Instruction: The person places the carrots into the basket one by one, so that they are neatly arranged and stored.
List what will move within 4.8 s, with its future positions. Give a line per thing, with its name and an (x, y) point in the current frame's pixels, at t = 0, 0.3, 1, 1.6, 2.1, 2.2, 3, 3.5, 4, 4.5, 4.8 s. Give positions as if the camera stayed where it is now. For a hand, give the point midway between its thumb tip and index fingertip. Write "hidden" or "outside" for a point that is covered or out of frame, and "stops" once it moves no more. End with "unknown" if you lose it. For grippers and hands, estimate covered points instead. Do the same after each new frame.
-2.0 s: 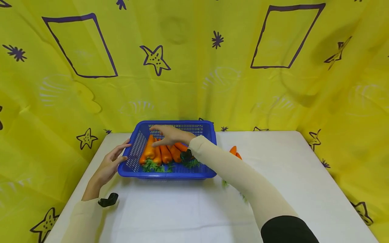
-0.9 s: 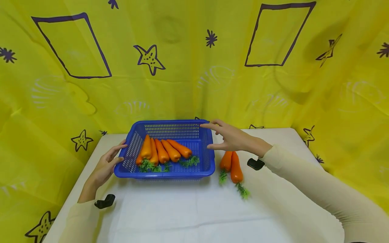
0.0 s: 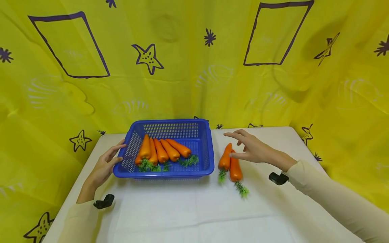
orange carrot with green leaves: (235, 169) (235, 169) (235, 169) (235, 167) (236, 167) (236, 167) (238, 169) (241, 170) (244, 160) (244, 145) (244, 143)
right hand: (230, 146) (231, 147) (233, 157) (234, 160) (235, 162) (235, 162) (236, 163) (238, 162) (241, 152) (243, 139) (243, 137)

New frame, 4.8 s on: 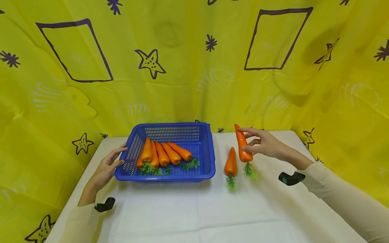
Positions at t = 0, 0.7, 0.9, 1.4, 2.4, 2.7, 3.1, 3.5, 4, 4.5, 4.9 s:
orange carrot with green leaves: (243, 145) (239, 143) (235, 140) (214, 138) (171, 143) (163, 145) (160, 148) (158, 149) stops
right hand: (244, 140) (240, 137) (235, 136) (212, 133) (166, 138) (160, 141) (157, 143) (156, 144) (153, 145) stops

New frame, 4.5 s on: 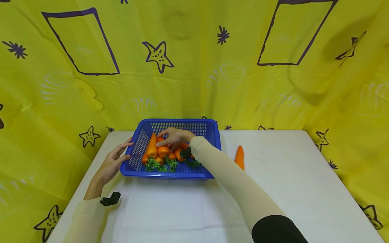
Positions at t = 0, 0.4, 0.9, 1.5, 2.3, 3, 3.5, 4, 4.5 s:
right hand: (158, 142) (159, 142) (163, 134) (176, 130) (198, 132) (232, 132) (242, 137) (243, 141) (242, 148)

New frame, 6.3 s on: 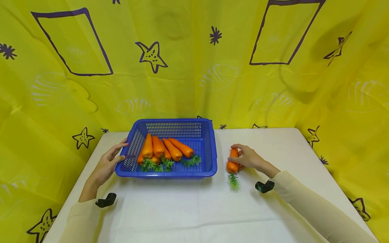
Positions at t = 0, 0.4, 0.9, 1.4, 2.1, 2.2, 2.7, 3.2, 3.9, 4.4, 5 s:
orange carrot with green leaves: (233, 160) (234, 161) (234, 159) (238, 153) (245, 141) (245, 140) (245, 140) (232, 135) (201, 132) (185, 135) (175, 141)
right hand: (232, 155) (233, 155) (233, 154) (236, 147) (244, 136) (245, 135) (245, 133) (230, 129) (197, 125) (180, 130) (170, 136)

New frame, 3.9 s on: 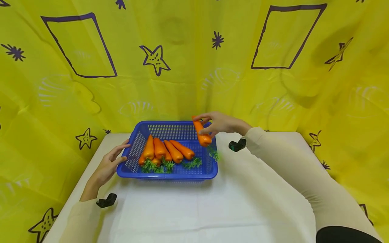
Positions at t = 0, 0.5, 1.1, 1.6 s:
orange carrot with green leaves: (202, 134) (186, 137) (176, 143) (171, 149)
right hand: (199, 127) (182, 132) (171, 138) (167, 143)

